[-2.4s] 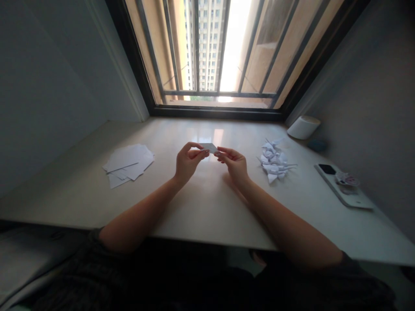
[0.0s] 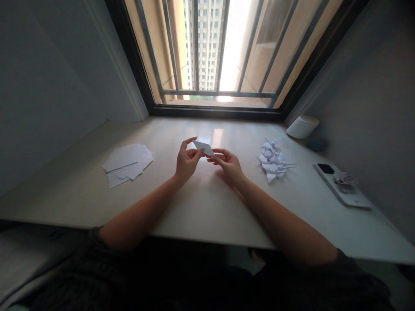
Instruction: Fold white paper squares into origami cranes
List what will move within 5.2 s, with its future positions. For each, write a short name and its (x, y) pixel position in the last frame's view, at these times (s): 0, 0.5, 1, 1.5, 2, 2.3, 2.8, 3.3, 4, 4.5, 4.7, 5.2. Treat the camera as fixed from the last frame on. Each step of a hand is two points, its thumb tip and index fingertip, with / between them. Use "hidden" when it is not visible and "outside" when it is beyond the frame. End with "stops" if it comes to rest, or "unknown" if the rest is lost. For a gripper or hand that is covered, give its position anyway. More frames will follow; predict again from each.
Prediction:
partly folded white paper crane: (204, 148) (205, 148) (206, 148) (210, 154) (212, 149) (212, 151) (210, 153) (213, 152) stops
left hand: (205, 150)/(197, 140) (207, 153)/(196, 137) (207, 155)/(198, 136) (208, 158)/(206, 139) (210, 157)/(210, 147) (209, 155)/(210, 147) (209, 156)/(209, 150) (210, 156)/(210, 152) (210, 156)/(206, 154) (209, 156)/(204, 155) (208, 155)/(201, 155) (210, 156)/(209, 152)

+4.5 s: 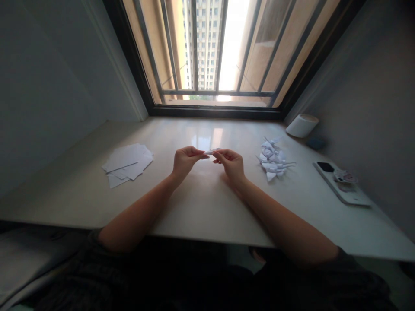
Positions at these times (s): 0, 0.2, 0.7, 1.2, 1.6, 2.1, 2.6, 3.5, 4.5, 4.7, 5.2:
left hand: (209, 155)/(204, 154) (208, 154)/(201, 155) (210, 156)/(208, 152) (208, 154)/(207, 150) (208, 154)/(207, 149) (209, 153)/(207, 148) (209, 153)/(207, 148) (211, 156)/(207, 147) (210, 154)/(209, 145) (210, 156)/(211, 145) (212, 155)/(212, 155)
right hand: (214, 152)/(215, 153) (213, 153)/(215, 154) (214, 154)/(214, 153) (214, 152)/(215, 151) (216, 152)/(216, 150) (216, 152)/(216, 151) (216, 152)/(218, 150) (217, 153)/(219, 151) (218, 152)/(220, 149) (219, 150)/(221, 148) (218, 150)/(228, 155)

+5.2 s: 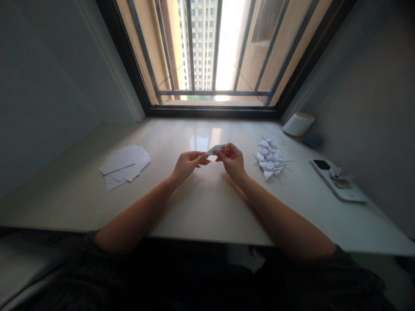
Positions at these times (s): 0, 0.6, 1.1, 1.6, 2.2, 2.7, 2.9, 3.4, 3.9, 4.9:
partly folded white paper crane: (215, 150) (217, 153) (218, 154) (219, 153) (215, 154) (213, 150) (212, 150) (209, 155) (204, 150) (204, 153)
left hand: (209, 155)/(209, 156) (209, 156)/(209, 158) (211, 158)/(210, 161) (212, 157)/(210, 162) (212, 160)/(210, 165) (210, 157)/(209, 162) (211, 159)/(209, 164) (208, 154)/(207, 158) (207, 153)/(206, 151) (210, 160)/(210, 153)
right hand: (214, 150)/(225, 155) (209, 154)/(209, 152) (210, 154)/(211, 153) (216, 149)/(216, 154) (210, 155)/(209, 158) (212, 153)/(211, 158) (211, 153)/(213, 160) (211, 155)/(211, 161) (212, 155)/(208, 150) (213, 156)/(208, 154)

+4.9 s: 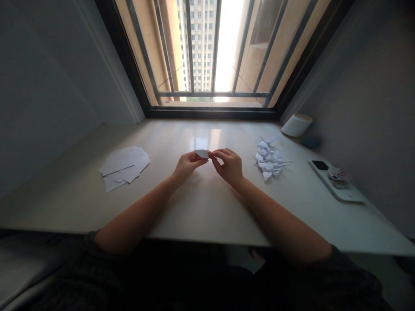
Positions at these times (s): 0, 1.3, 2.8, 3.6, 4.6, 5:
left hand: (209, 161)/(209, 154) (207, 158)/(209, 155) (209, 159)/(199, 153) (206, 156)/(202, 149) (211, 162)/(209, 160) (210, 159)/(207, 164)

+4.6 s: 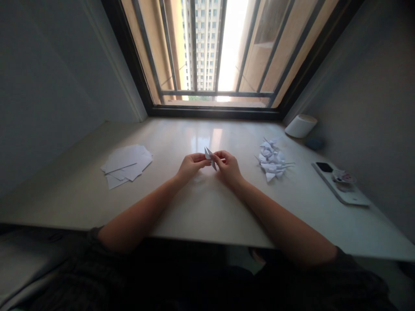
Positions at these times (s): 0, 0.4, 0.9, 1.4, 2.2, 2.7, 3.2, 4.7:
partly folded white paper crane: (210, 156) (208, 158) (202, 153) (202, 153) (202, 153) (203, 155) (205, 157) (208, 159)
left hand: (214, 162)/(212, 160) (213, 159)/(209, 163) (204, 149)/(203, 155) (206, 152)/(206, 153) (202, 146)/(205, 151) (204, 149)/(204, 154) (206, 152)/(206, 157) (207, 154)/(209, 164)
right hand: (212, 155)/(212, 159) (211, 157)/(209, 160) (205, 163)/(207, 158) stops

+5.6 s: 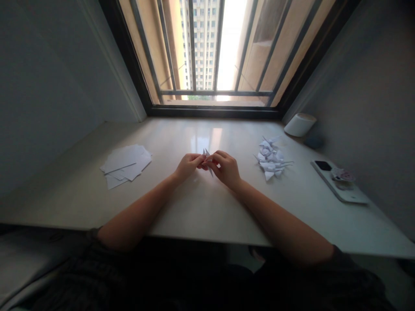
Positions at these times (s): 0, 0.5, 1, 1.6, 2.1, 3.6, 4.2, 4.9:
left hand: (208, 155)/(208, 166) (204, 150)/(204, 160) (206, 152)/(207, 161) (206, 155)/(208, 162) (206, 155)/(208, 162) (207, 153)/(207, 150) stops
right hand: (206, 162)/(206, 164) (205, 160)/(203, 157) (207, 158)/(208, 157) (208, 157)/(211, 157) (209, 155)/(210, 157) (208, 157)/(206, 158) stops

